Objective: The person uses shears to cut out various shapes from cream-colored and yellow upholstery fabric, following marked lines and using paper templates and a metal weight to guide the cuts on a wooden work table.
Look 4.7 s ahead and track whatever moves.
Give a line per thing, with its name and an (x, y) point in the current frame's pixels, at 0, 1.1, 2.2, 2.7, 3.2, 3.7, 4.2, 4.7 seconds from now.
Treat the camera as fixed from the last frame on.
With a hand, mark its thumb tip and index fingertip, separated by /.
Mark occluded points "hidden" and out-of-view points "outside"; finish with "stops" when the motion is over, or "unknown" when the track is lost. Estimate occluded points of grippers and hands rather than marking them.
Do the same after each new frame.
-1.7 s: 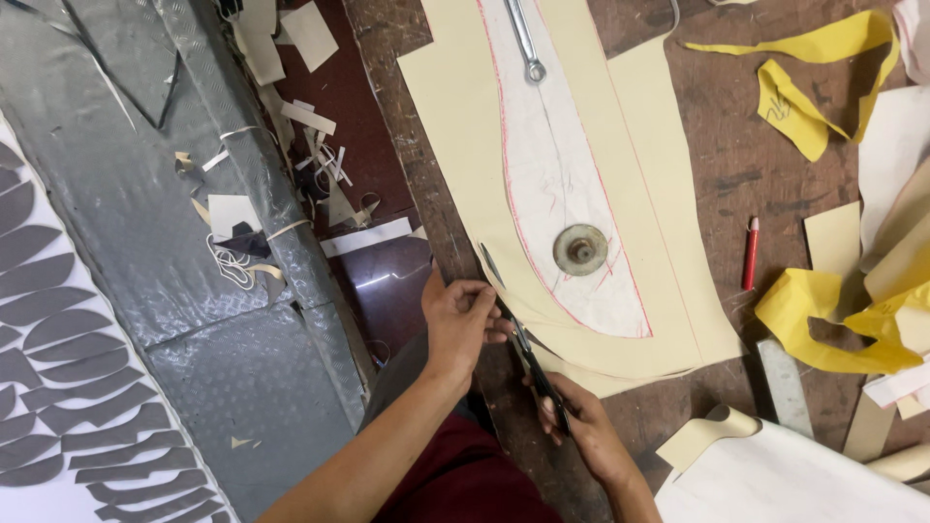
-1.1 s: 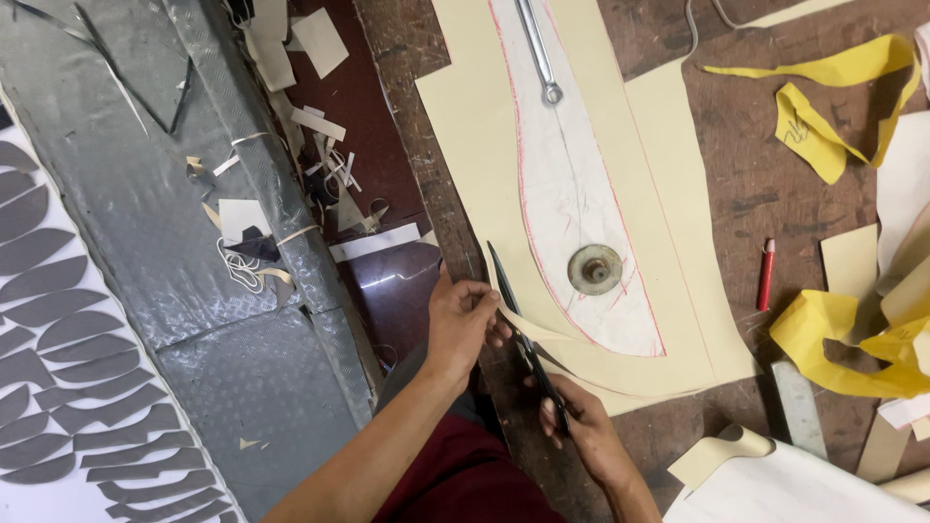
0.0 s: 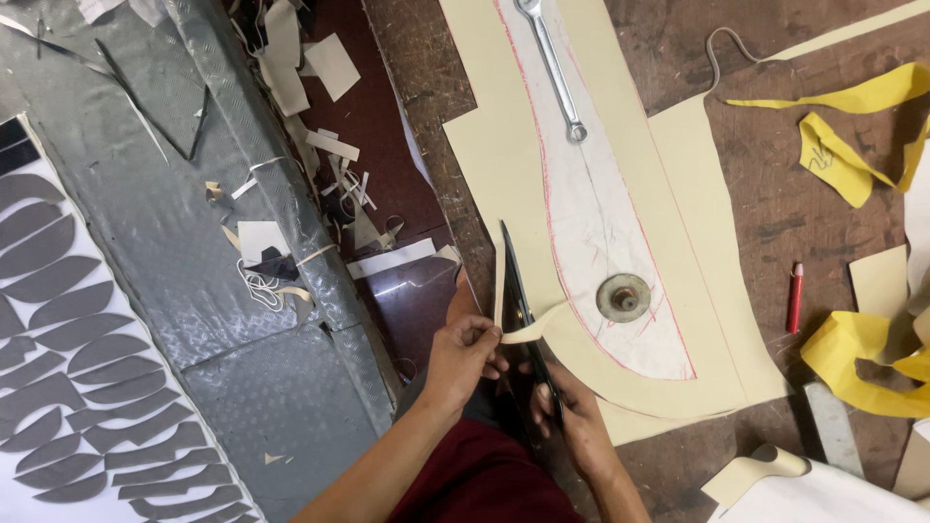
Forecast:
black-handled shears: (527, 323) (521, 261) (520, 216) (522, 190) (529, 164) (534, 138) (522, 108) (509, 68)
narrow cream fabric trim strip: (504, 331) (479, 269) (483, 132) (484, 122) (484, 118) (488, 118) (483, 111) (479, 109)
left hand: (498, 328)/(501, 331) (460, 302)/(460, 307) (490, 158)/(482, 147) (489, 153)/(482, 142) stops
right hand: (542, 385)/(523, 372) (525, 318)/(503, 308) (530, 278)/(508, 270) (536, 244)/(516, 244) (548, 216)/(529, 218) (556, 191)/(539, 196) (547, 159)/(532, 166) (533, 120)/(520, 131)

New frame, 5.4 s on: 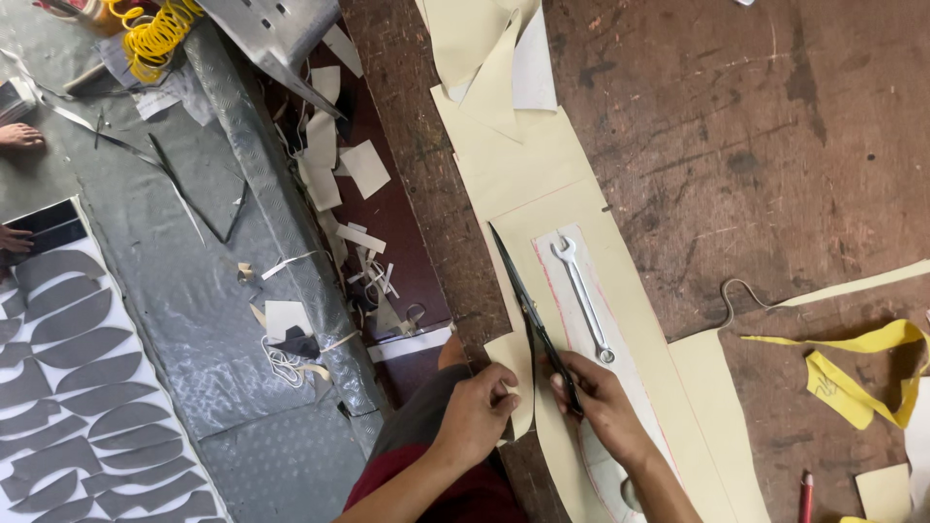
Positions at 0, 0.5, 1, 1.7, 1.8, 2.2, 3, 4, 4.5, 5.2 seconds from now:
black-handled shears: (532, 312) (532, 323) (612, 459) (448, 323) (427, 326) (393, 261) (391, 239) (449, 206) (469, 200) (501, 216)
narrow cream fabric trim strip: (511, 366) (508, 366) (554, 322) stops
long cream fabric strip: (487, 87) (487, 87) (487, 87) (487, 87) (487, 87) (487, 87) (487, 87) (487, 87) (487, 87) outside
left hand: (518, 398)/(514, 384) (513, 402)/(510, 388) (545, 408)/(576, 385) (507, 147)/(540, 144) (520, 144)/(548, 135) (523, 141)/(550, 131) (517, 145)/(543, 134) (523, 143)/(550, 132) (525, 142)/(553, 130) (512, 154)/(548, 128)
right hand: (552, 373)/(539, 363) (564, 394)/(549, 389) (612, 521)/(587, 483) (422, 386)/(411, 364) (392, 385)/(389, 365) (336, 298)/(347, 280) (330, 250)/(343, 245) (399, 213)/(404, 209) (421, 206)/(425, 204) (446, 220)/(452, 215)

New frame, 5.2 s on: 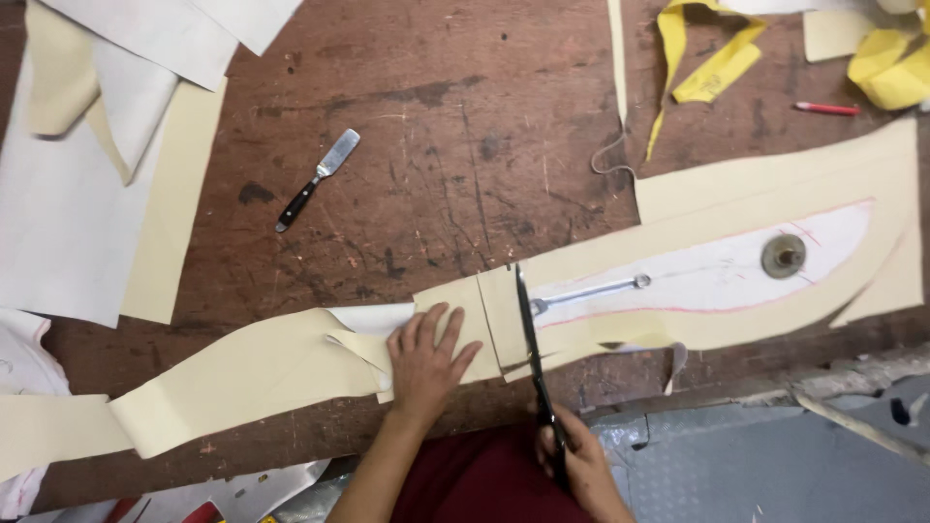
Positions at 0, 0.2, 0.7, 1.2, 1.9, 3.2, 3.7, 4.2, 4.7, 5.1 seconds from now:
black-handled shears: (535, 363) (531, 367) (507, 359) (504, 354) (864, 195) (923, 198) (913, 166) (909, 162) (885, 164) (866, 165)
long cream fabric strip: (254, 370) (255, 363) (243, 360) (244, 351) (300, 367) stops
small square cream fabric offcut: hidden hidden (445, 289) (440, 284) (357, 390) stops
left hand: (480, 347)/(459, 311) (470, 345)/(451, 310) (455, 326)/(447, 299) (436, 314)/(436, 295) (501, 288)/(498, 260) (797, 273)/(805, 230) (831, 253)/(833, 201) (833, 248)/(832, 201) (843, 245)/(821, 200) (844, 241)/(812, 203)
right hand: (543, 429)/(529, 407) (552, 422)/(533, 410) (521, 407)/(506, 398) (518, 408)/(503, 397) (845, 269)/(844, 257) outside outside outside outside outside/(921, 151)

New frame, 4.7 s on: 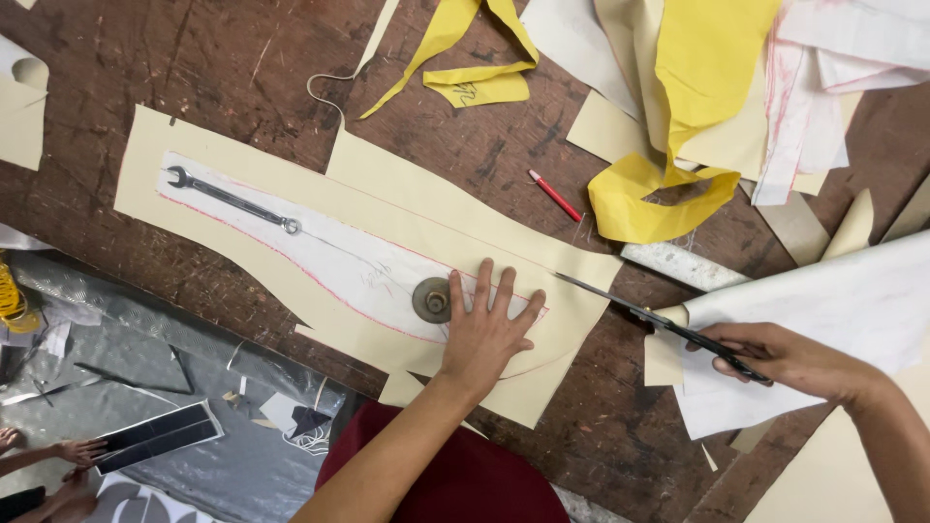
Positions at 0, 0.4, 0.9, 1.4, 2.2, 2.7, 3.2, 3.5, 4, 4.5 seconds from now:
black-handled shears: (651, 318) (640, 308) (639, 299) (625, 289) (583, 269) (558, 252) (537, 236) (527, 227) (503, 215) (475, 201)
left hand: (532, 347)/(541, 293) (536, 346)/(535, 291) (524, 328)/(515, 276) (523, 329)/(514, 275) (475, 316)/(449, 253) (472, 310)/(443, 247) (472, 303)/(438, 244) (472, 300)/(437, 241) stops
right hand: (712, 364)/(701, 343) (709, 356)/(691, 330) (700, 341)/(685, 323) (693, 334)/(675, 311) (644, 311)/(630, 292) (618, 291)/(605, 282) (593, 270)/(578, 263) (588, 260)/(569, 255) (560, 244)/(543, 240) (532, 237)/(520, 229)

